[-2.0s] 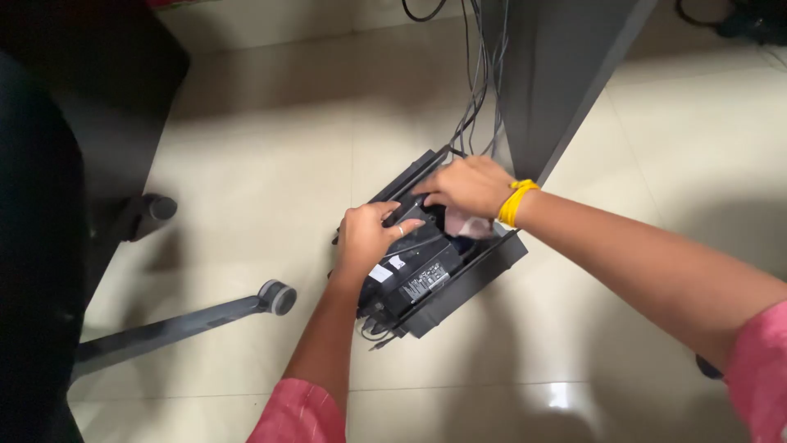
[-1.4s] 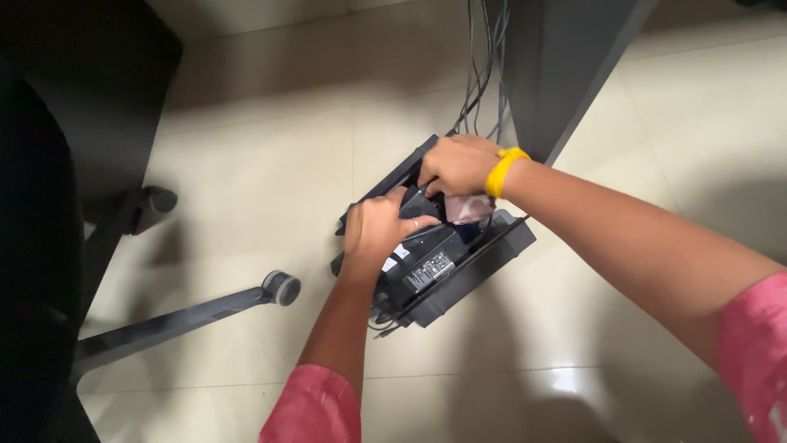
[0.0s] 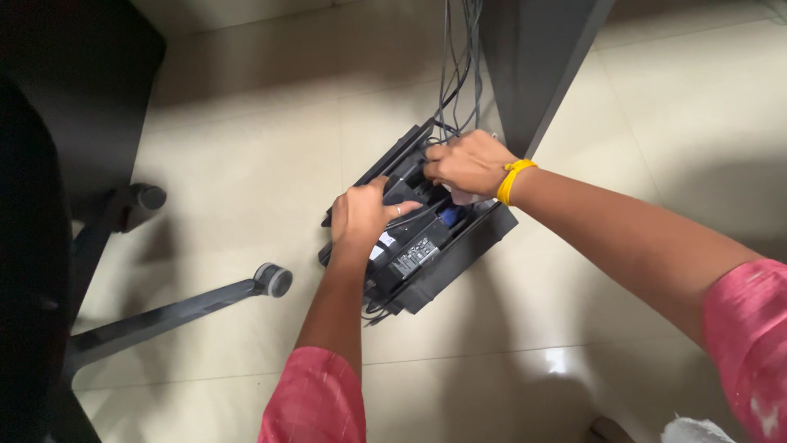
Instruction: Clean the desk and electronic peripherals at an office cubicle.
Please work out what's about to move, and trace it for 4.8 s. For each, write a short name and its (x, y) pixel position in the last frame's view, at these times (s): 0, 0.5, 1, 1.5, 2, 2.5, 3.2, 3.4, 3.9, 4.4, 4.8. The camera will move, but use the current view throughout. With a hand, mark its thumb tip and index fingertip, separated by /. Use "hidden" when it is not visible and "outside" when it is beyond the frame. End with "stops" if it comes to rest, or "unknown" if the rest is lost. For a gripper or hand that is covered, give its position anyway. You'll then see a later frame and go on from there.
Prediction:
pink patterned cleaning cloth: (465, 194) (487, 151) (485, 150) (459, 201) (478, 184) (489, 134) (467, 187) (460, 177) (432, 176) stops
black mini PC with bracket and power adapter: (414, 225) (414, 221) (409, 218) (410, 215) (405, 215) stops
left hand: (417, 205)/(381, 185) (413, 203)/(377, 182) (411, 200)/(376, 185) (410, 199)/(374, 190) (416, 197)/(376, 188) (405, 197)/(368, 182) (408, 196)/(369, 177) (407, 197)/(370, 179) (399, 188)/(373, 179) stops
right hand: (457, 190)/(443, 181) (447, 180)/(445, 178) (455, 187)/(445, 185) (438, 201)/(436, 194) (463, 185)/(463, 178) (454, 186)/(446, 180) (442, 183)/(446, 176) (434, 171)/(429, 173) (404, 157)/(397, 155) (401, 162)/(396, 156) (417, 165)/(401, 154)

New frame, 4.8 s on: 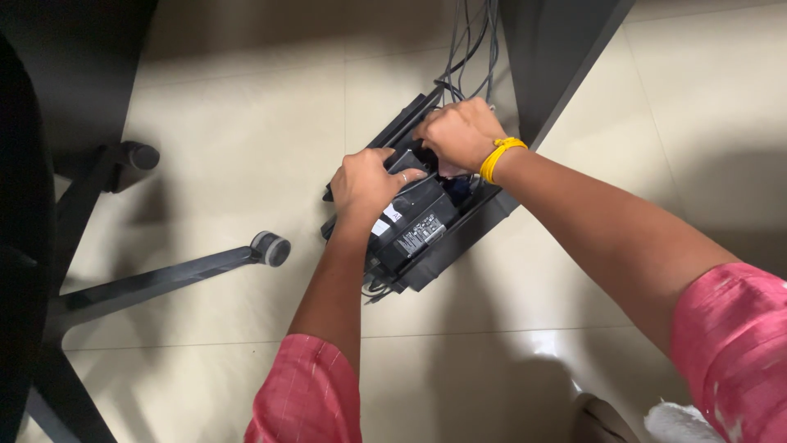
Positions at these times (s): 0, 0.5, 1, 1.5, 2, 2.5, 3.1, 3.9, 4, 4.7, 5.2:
pink patterned cleaning cloth: (453, 169) (487, 157) (469, 168) (486, 108) (464, 178) (449, 181) (460, 176) (455, 170) (450, 170) (481, 113) (456, 162)
left hand: (422, 177)/(393, 156) (422, 180)/(392, 154) (424, 179)/(395, 152) (421, 179)/(393, 153) (419, 181)/(392, 152) (413, 182)/(391, 159) (416, 181)/(389, 154) (410, 176)/(385, 152) (406, 175)/(381, 152) (406, 172)/(381, 148) (400, 171)/(379, 144)
right hand: (439, 152)/(423, 138) (460, 142)/(446, 129) (462, 152)/(426, 137) (457, 163)/(423, 137) (429, 157)/(420, 150) (442, 168)/(413, 154) (451, 160)/(420, 139) (432, 149)/(417, 144) (448, 158)/(428, 147) (452, 154)/(440, 150) (454, 150)/(435, 141)

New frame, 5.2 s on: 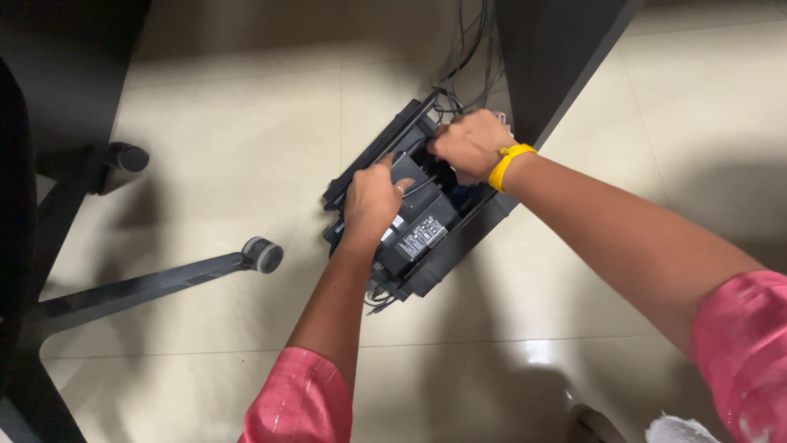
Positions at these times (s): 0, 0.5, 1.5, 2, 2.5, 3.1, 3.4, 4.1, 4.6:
pink patterned cleaning cloth: (467, 176) (462, 155) hidden hidden hidden outside hidden hidden hidden
black mini PC with bracket and power adapter: (417, 204) (401, 200) (481, 105) (481, 105) (481, 105) (481, 105) (481, 105) (481, 105) hidden
left hand: (411, 183)/(390, 156) (396, 163)/(404, 128) outside outside outside unknown
right hand: (465, 164)/(446, 155) (445, 226)/(452, 212) outside unknown

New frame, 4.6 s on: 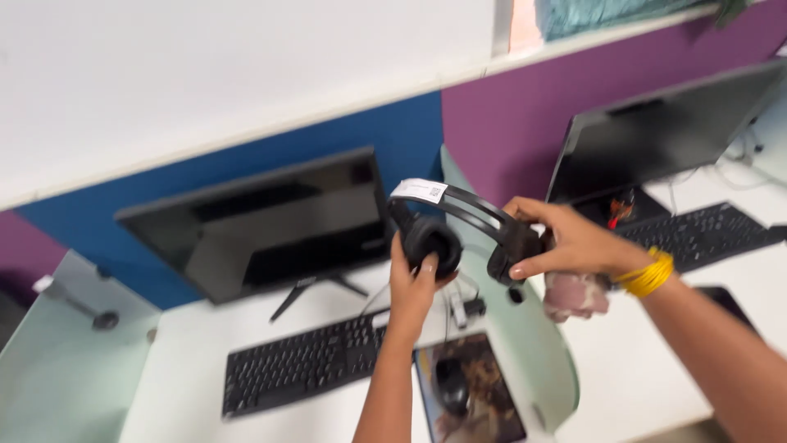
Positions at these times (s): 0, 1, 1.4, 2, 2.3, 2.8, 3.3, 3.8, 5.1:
pink patterned cleaning cloth: (574, 295) (564, 263) (549, 266) (455, 263) (395, 215) (400, 256) (371, 275) (381, 285) hidden
black headset with white label: (461, 231) (478, 213) stops
black clip-on webcam with white label: (466, 309) (466, 309) (466, 276) (407, 259) (378, 253) (369, 260) (365, 259) (364, 249) (371, 239)
left hand: (440, 255)/(414, 222) (454, 270)/(427, 237) (469, 298)/(473, 274) (410, 260)/(406, 245) (374, 245)/(375, 244) (371, 244)/(368, 240) (370, 244)/(367, 241) (357, 233)/(359, 231) (371, 225)/(374, 218)
right hand: (514, 279)/(502, 238) (528, 235)/(534, 229) (500, 216)/(521, 226) (474, 207)/(478, 215) (415, 197)/(418, 199) (394, 247)/(400, 250) (374, 276)/(378, 264) (379, 281)/(379, 272) (405, 269)/(403, 253)

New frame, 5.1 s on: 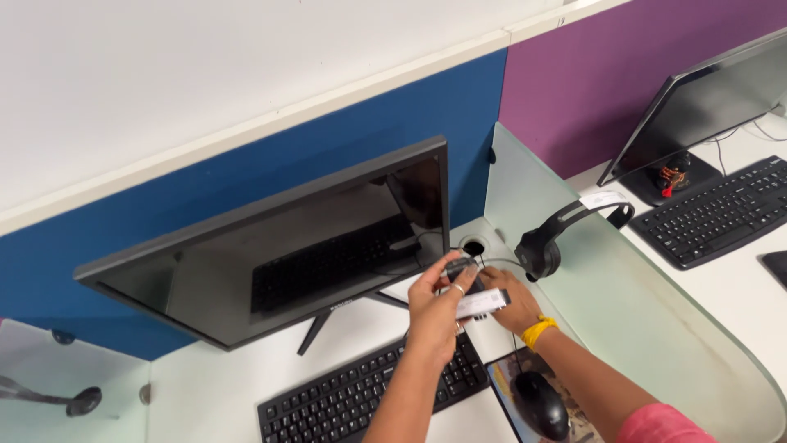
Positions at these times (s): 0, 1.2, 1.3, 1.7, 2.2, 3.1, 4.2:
pink patterned cleaning cloth: hidden (435, 249) (435, 247) (435, 248) (444, 216) hidden hidden
black clip-on webcam with white label: (475, 288) (428, 168) (417, 161) (420, 157) (427, 160) (425, 163) (432, 167)
left hand: (470, 269)/(460, 253) (420, 157)/(411, 127) (410, 154)/(398, 125) (419, 151)/(404, 122) (418, 153)/(406, 126) (416, 158)/(406, 130) (409, 212)/(421, 137)
right hand: (480, 297)/(473, 277) (447, 228)/(444, 226) (445, 227)/(442, 226) (442, 225)/(437, 225) (440, 191)/(443, 188) (431, 139)/(420, 126) (443, 153)/(437, 137)

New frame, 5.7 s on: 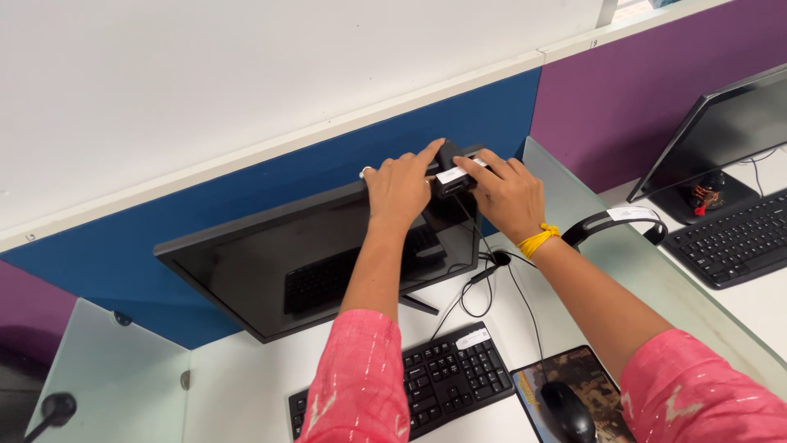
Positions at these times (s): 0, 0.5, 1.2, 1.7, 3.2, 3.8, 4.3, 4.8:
pink patterned cleaning cloth: hidden hidden (471, 207) (506, 218) (204, 229) (284, 228) (224, 283) (362, 275)
left hand: (424, 180)/(438, 138) (430, 186)/(438, 128) (415, 194)/(401, 141) (416, 199)/(397, 143) (175, 225)/(190, 260) (151, 231)/(169, 218) (164, 231)/(166, 220) (162, 236)/(170, 234)
right hand: (483, 181)/(458, 157) (477, 193)/(456, 154) (471, 208)/(472, 154) (516, 222)/(520, 179) (196, 229)/(209, 226) (281, 211)/(289, 201) (213, 306)/(213, 289) (357, 272)/(360, 255)

